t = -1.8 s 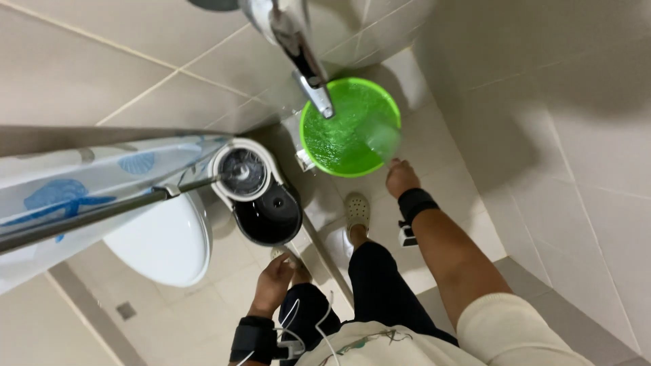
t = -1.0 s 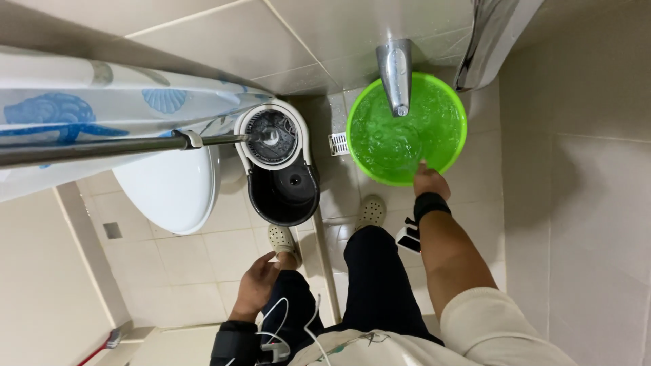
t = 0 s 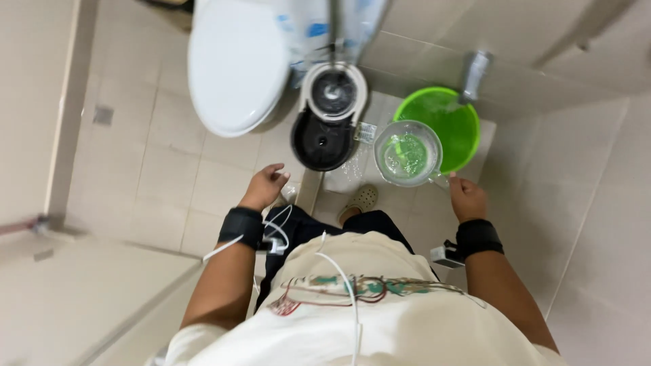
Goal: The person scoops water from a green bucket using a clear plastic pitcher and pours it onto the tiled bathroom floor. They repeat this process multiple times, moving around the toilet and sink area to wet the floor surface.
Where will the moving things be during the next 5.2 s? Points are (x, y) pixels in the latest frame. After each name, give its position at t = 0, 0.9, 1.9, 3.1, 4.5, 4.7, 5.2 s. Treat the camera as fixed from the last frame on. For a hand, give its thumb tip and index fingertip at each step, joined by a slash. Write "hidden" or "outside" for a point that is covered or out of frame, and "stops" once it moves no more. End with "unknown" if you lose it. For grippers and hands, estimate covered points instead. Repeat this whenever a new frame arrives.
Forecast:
clear plastic pitcher with handle: (408, 154) (186, 148) outside outside outside (7, 114) outside
left hand: (288, 175)/(282, 166) (142, 207)/(140, 201) (37, 205)/(43, 204) outside outside outside outside
right hand: (452, 175)/(453, 183) (222, 135)/(244, 147) (11, 105)/(33, 88) outside (16, 163)/(26, 182) (14, 173)/(23, 192) outside

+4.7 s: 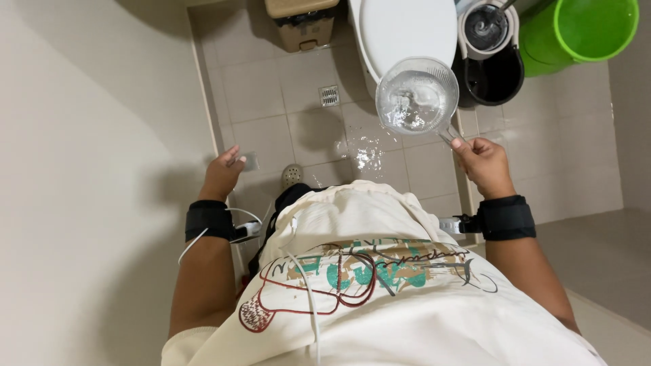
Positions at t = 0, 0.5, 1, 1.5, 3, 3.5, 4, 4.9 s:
clear plastic pitcher with handle: (417, 97) (396, 104) (389, 120) (367, 78) outside (354, 3) (354, 4) (362, 11)
left hand: (244, 159)/(237, 145) (232, 127)/(232, 114) (250, 104)/(252, 89) (258, 5)/(262, 4) outside outside unknown
right hand: (454, 141)/(461, 157) (423, 154)/(422, 173) (408, 171)/(406, 188) (388, 130)/(388, 149) (376, 37)/(379, 56) (372, 39)/(374, 59) (372, 41)/(373, 59) (372, 51)/(369, 70)

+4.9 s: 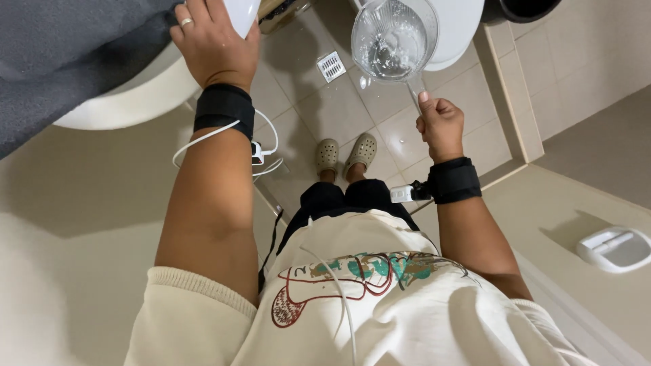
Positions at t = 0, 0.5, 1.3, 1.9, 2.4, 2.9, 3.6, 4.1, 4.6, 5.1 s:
clear plastic pitcher with handle: (394, 40) (441, 81) (464, 128) (467, 106) (462, 86) (420, 77) outside outside outside outside
left hand: (250, 23)/outside (251, 26)/(218, 13) (251, 24)/(214, 1) (252, 26)/(222, 17) unknown
right hand: (422, 92)/(421, 112) (457, 133)/(449, 149) (471, 149)/(462, 159) (471, 145)/(460, 158) (469, 134)/(462, 150) (435, 118)/(435, 132) (403, 29)/(402, 43) (419, 35)/(417, 46) outside/(399, 6) unknown

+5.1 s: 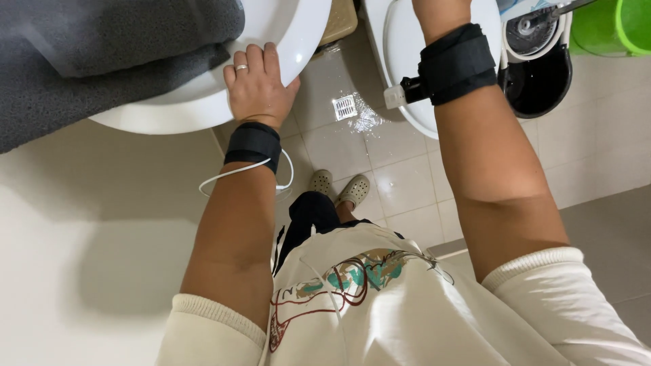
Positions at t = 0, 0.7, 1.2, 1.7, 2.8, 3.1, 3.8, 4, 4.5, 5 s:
clear plastic pitcher with handle: (419, 57) (423, 75) hidden hidden (545, 220) (604, 235) outside outside outside outside
left hand: (291, 76)/(268, 45) (290, 74)/(266, 42) (290, 71)/(265, 40) (291, 72)/(267, 39) (392, 131)/(391, 107) (467, 163)/(465, 152) (554, 149)/(545, 141) (574, 135)/(563, 127) (623, 90)/(612, 79) (587, 93)/(578, 84)

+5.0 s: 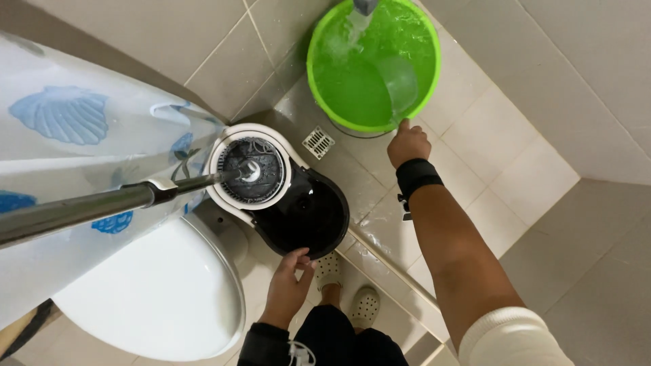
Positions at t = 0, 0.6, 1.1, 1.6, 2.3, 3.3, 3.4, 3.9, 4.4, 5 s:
clear plastic pitcher with handle: (393, 85) (393, 100) (397, 353) outside outside outside outside outside (197, 346) outside
left hand: (314, 263)/(305, 249) (301, 307)/(291, 292) outside outside outside outside outside outside outside outside
right hand: (400, 138)/(409, 121) (427, 146)/(422, 164) outside outside outside outside outside outside outside/(210, 361) outside

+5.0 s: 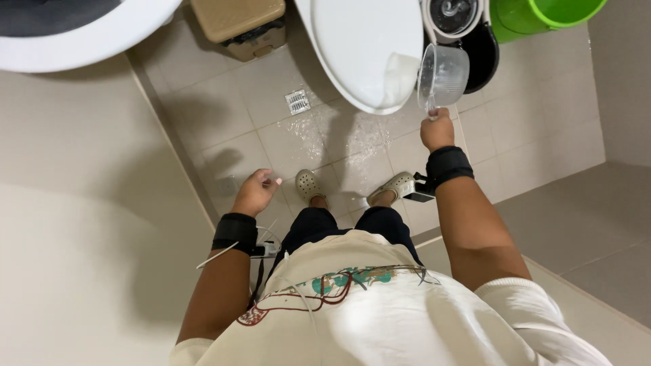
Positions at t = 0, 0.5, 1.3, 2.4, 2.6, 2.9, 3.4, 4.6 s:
clear plastic pitcher with handle: (442, 76) (495, 160) (557, 146) outside outside outside outside (469, 134)
left hand: (280, 181)/(270, 172) (359, 162)/(345, 153) (476, 118)/(460, 107) (537, 71)/(516, 71) (544, 79)/(524, 79) (538, 81)/(521, 83) (554, 86)/(533, 89) (421, 216)/(403, 217)
right hand: (427, 121)/(434, 114) (502, 172)/(498, 178) (574, 162)/(571, 172) (610, 9)/(611, 12) (600, 8)/(602, 5) (585, 3)/(585, 6) outside/(636, 17) (501, 116)/(514, 114)

